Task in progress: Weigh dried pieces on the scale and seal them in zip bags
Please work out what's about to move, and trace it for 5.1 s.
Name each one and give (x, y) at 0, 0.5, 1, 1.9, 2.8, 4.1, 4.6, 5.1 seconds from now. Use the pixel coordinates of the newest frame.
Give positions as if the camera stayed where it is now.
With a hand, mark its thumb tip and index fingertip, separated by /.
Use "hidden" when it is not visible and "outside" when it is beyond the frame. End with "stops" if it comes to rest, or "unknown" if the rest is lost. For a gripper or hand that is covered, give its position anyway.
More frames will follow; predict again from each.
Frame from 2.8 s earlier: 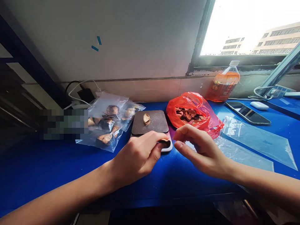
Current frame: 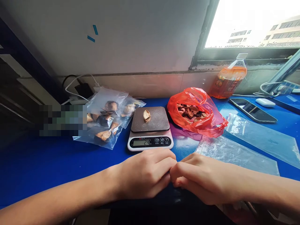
tan dried peel piece with dark back: hidden (137, 113) (141, 118) stops
large dark dried peel piece: hidden hidden hidden hidden hidden (177, 124) (165, 116) (161, 118)
left hand: (173, 172)/(176, 175) (137, 114)/(137, 111) (143, 119)/(143, 116) (127, 115)/(126, 104) (129, 119)/(130, 108) stops
right hand: (176, 178)/(177, 187) (176, 167)/(165, 158) (177, 171)/(164, 155) (199, 108)/(199, 110) unknown

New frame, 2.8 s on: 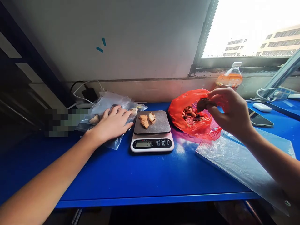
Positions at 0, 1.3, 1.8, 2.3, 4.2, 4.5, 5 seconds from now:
large dark dried peel piece: hidden (178, 126) (166, 120) (162, 121) stops

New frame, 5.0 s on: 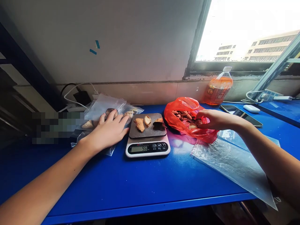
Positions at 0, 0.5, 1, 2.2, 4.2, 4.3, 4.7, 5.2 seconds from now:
left hand: (127, 127)/(129, 115) (126, 127)/(129, 115) (127, 127)/(129, 116) (126, 126)/(128, 116) (126, 127)/(129, 117) (124, 123)/(128, 116) (163, 156)/(169, 146) (152, 141)/(155, 143)
right hand: (197, 126)/(198, 124) (189, 122)/(186, 123) (181, 121)/(178, 121) (183, 114)/(179, 113) (188, 115)/(185, 120) (190, 115)/(189, 121) (172, 145)/(171, 150) (171, 141)/(166, 141)

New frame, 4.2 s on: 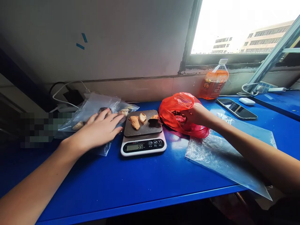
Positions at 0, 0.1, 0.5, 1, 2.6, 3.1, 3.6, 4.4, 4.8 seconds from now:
thin dried peel sliver: hidden hidden hidden (155, 136) (141, 129) stops
left hand: (120, 126)/(124, 115) (119, 122)/(123, 114) (157, 154)/(163, 144) (147, 139)/(150, 141) (133, 121)/(137, 125) (135, 125)/(138, 126) stops
right hand: (184, 111)/(181, 115) (186, 111)/(185, 117) (167, 142)/(166, 148) (166, 138)/(161, 138) (196, 152)/(189, 153) unknown

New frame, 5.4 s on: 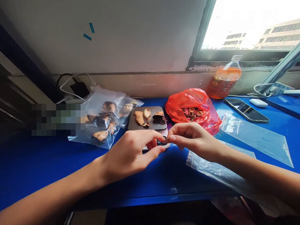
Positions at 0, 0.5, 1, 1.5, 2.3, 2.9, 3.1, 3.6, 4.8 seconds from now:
small brown dried peel fragment: (165, 141) (159, 133) (153, 127) (153, 127) (153, 127) (153, 127) (153, 127) (153, 127) (157, 127)
empty clear zip bag: (226, 166) (226, 166) (226, 166) (239, 180) (238, 180) (234, 178) stops
left hand: (162, 146)/(164, 142) (147, 127)/(150, 130) (143, 120)/(146, 120) (142, 121)/(146, 122) (142, 123)/(145, 123) (144, 126)/(144, 128) (145, 125)/(146, 126) (147, 125)/(146, 128) (157, 129)/(157, 128)
right hand: (165, 139)/(169, 146) (176, 125)/(172, 126) (202, 164)/(189, 155) (195, 155)/(190, 154) (192, 152)/(189, 152) (192, 153)/(188, 152) stops

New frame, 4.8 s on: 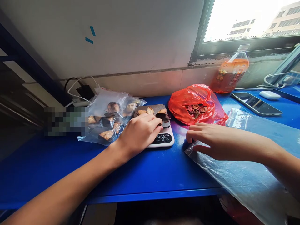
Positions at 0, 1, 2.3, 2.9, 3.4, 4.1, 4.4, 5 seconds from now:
small brown dried peel fragment: (160, 125) (71, 72) (126, 99) (137, 111) (138, 112) (139, 111) (135, 112) (134, 112)
small tan dried peel chip: hidden hidden hidden hidden hidden hidden (198, 104) (153, 121)
left hand: (160, 126)/(161, 126) (71, 77)/(70, 75) (123, 100)/(121, 94) (141, 111)/(140, 109) (143, 112)/(142, 109) (143, 113)/(143, 110) (140, 112)/(141, 109) (138, 111)/(140, 107)
right hand: (195, 148)/(191, 148) (193, 149)/(189, 145) (192, 149)/(184, 141) (193, 139)/(187, 134) (197, 108)/(192, 110) (195, 109)/(189, 108) (199, 104)/(196, 107) (158, 124)/(155, 128)

